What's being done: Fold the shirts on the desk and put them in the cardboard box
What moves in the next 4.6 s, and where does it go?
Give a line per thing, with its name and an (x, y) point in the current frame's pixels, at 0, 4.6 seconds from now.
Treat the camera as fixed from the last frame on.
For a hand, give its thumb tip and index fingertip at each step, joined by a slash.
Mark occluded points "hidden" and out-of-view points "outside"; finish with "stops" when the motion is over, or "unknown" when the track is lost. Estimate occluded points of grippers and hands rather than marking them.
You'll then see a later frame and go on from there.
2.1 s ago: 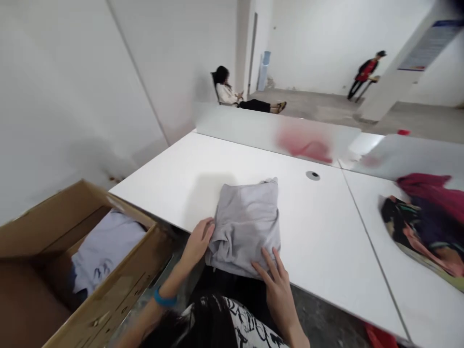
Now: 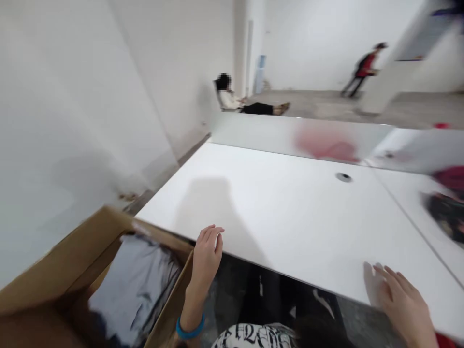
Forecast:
red plaid shirt: (452, 180) (287, 220)
right hand: (379, 283)/(371, 268) (349, 252)/(350, 238)

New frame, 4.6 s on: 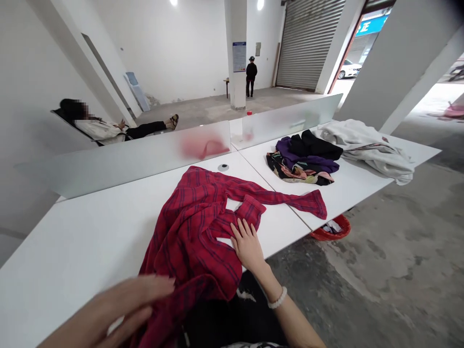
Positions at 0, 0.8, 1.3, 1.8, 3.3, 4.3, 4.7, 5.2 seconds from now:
red plaid shirt: (197, 237) (191, 242) (193, 252) (175, 253) (169, 277) (199, 279) (193, 261) (202, 245)
right hand: (233, 237)/(232, 223) (246, 237)/(237, 223) (245, 237)/(236, 225) (244, 238)/(237, 227) (272, 210)/(269, 207) (263, 277)/(260, 270) (252, 235)/(245, 228) (220, 208)/(216, 195)

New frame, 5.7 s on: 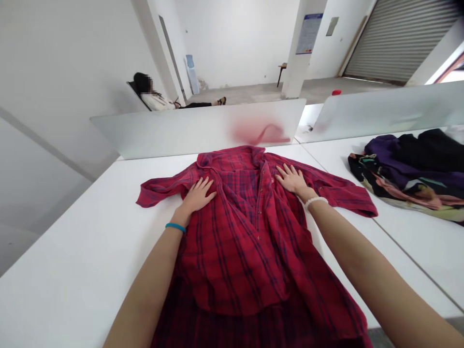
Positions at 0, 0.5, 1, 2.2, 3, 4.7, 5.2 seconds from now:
red plaid shirt: (243, 232) (245, 228) (246, 230) (245, 228) (248, 235) (244, 243) (245, 238)
right hand: (276, 176)/(278, 166) (279, 172)/(279, 166) (281, 172)/(279, 166) (281, 172)/(280, 166) (304, 174)/(297, 171) unknown

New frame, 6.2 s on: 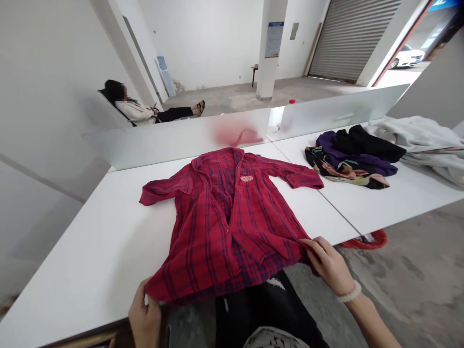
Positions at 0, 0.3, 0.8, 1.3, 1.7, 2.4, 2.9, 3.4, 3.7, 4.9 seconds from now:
left hand: (155, 288)/(159, 276) (182, 289)/(203, 261) (183, 283)/(190, 259) (208, 261)/(209, 258) (192, 273)/(195, 273) (229, 263)/(230, 246) (234, 270)/(232, 247) (232, 260)/(236, 250) (241, 247)/(246, 239) (237, 254)/(245, 250)
right hand: (307, 249)/(297, 239) (296, 262)/(274, 248) (271, 266)/(256, 256) (266, 251)/(260, 249) (271, 288)/(260, 282) (223, 192)/(221, 193) (207, 167)/(210, 165) (235, 160)/(238, 156) (235, 160)/(237, 157) (211, 165)/(213, 162)

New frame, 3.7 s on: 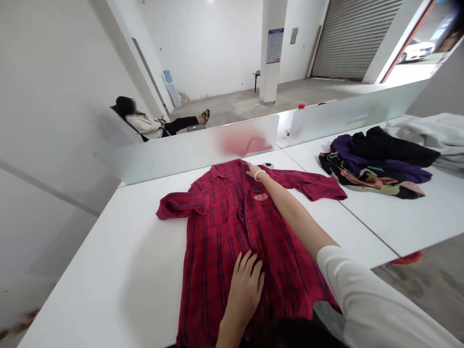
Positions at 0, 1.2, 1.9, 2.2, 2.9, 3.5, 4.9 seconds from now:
left hand: (261, 271)/(265, 261) (256, 279)/(265, 275) (266, 277)/(262, 251) (266, 275)/(262, 250) (265, 276)/(261, 252) (265, 277)/(261, 253) (195, 239)/(195, 236)
right hand: (245, 169)/(247, 165) (220, 176)/(222, 172) (227, 176)/(228, 171) (246, 179)/(244, 171) (383, 197)/(372, 191) (352, 201)/(351, 205) (215, 259)/(210, 238)

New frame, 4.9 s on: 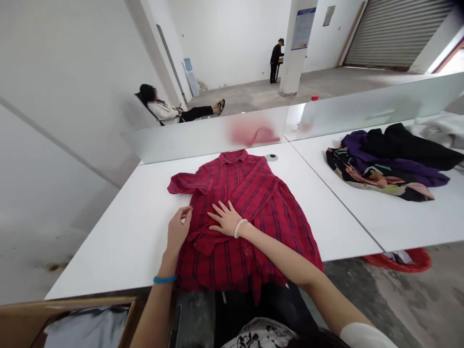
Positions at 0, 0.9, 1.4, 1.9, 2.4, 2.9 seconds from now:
left hand: (193, 211)/(194, 209) (179, 144)/(182, 143) (237, 215)/(237, 206) (236, 213)/(234, 203) (202, 206)/(204, 201) (219, 210)/(214, 199)
right hand: (209, 231)/(208, 214) (215, 209)/(214, 200) unknown

